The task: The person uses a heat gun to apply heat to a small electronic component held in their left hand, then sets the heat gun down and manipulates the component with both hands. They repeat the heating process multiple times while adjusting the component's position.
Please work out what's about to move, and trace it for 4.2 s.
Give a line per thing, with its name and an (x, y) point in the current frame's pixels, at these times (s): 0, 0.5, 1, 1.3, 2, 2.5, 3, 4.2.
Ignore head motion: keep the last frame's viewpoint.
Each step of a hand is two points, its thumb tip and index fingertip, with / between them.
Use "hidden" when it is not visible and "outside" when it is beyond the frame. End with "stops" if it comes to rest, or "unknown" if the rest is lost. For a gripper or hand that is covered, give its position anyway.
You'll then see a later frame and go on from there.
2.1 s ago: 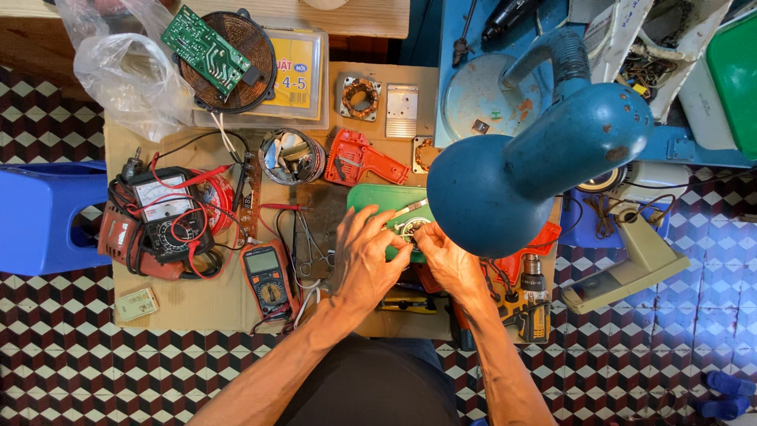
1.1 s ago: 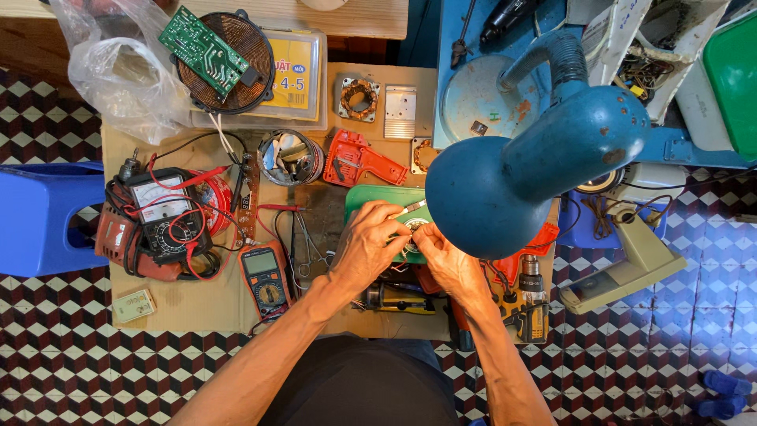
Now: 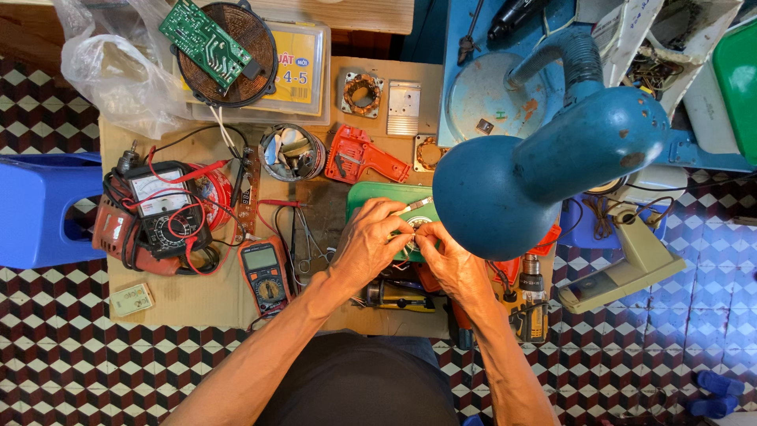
right hand: (419, 240)/(420, 234) (419, 240)/(421, 236) (428, 239)/(431, 227) (413, 260)/(417, 253) (414, 248)/(408, 252) (413, 245)/(408, 248) (419, 250)/(414, 249) (425, 245)/(424, 246)

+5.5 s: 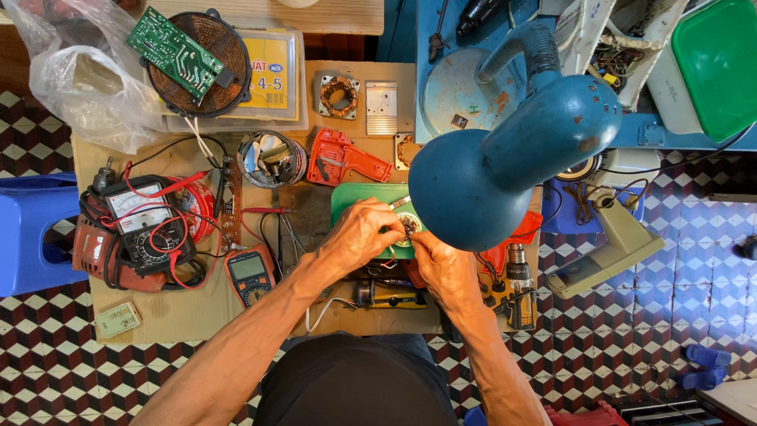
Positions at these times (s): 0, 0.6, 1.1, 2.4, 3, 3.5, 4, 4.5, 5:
small round white electronic component: (406, 227) (405, 228) (408, 230) (421, 235) (415, 232) (412, 229) (411, 229) (412, 230) (413, 223)
orange heat gun: (420, 273) (420, 273) (439, 272) (450, 275) (441, 279) (432, 283) stops
right hand: (414, 240)/(410, 234) (419, 234)/(423, 241) (451, 239)/(445, 251) (451, 285)/(445, 283) (416, 246)/(418, 229) (412, 238)/(417, 234) (413, 239)/(416, 222) (418, 239)/(422, 218) (415, 235)/(418, 225)

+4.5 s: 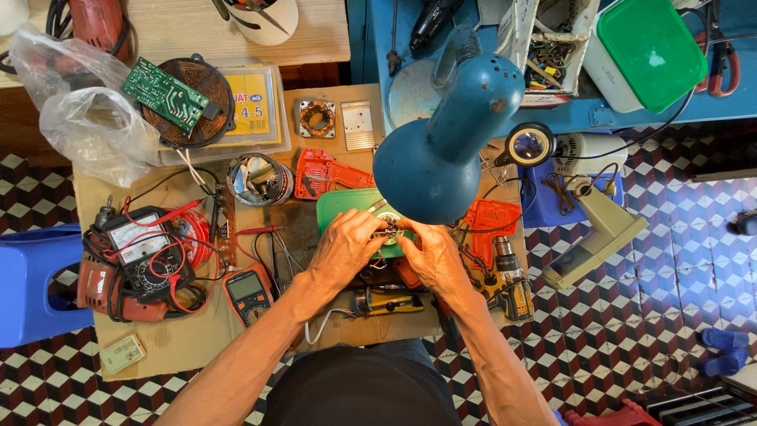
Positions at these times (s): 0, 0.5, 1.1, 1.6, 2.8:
small round white electronic component: (388, 226) (390, 222) (389, 220) (390, 219) (412, 221)
orange heat gun: (409, 275) (409, 275) (409, 275) (409, 275) (449, 263)
left hand: (384, 240)/(381, 227) (387, 234)/(381, 231) (386, 232)/(382, 229) (387, 233)/(382, 232) (395, 281)/(384, 282)
right hand: (399, 238)/(400, 219) (395, 235)/(398, 226) (392, 234)/(395, 227) (393, 232)/(397, 235) (485, 315)/(477, 340)

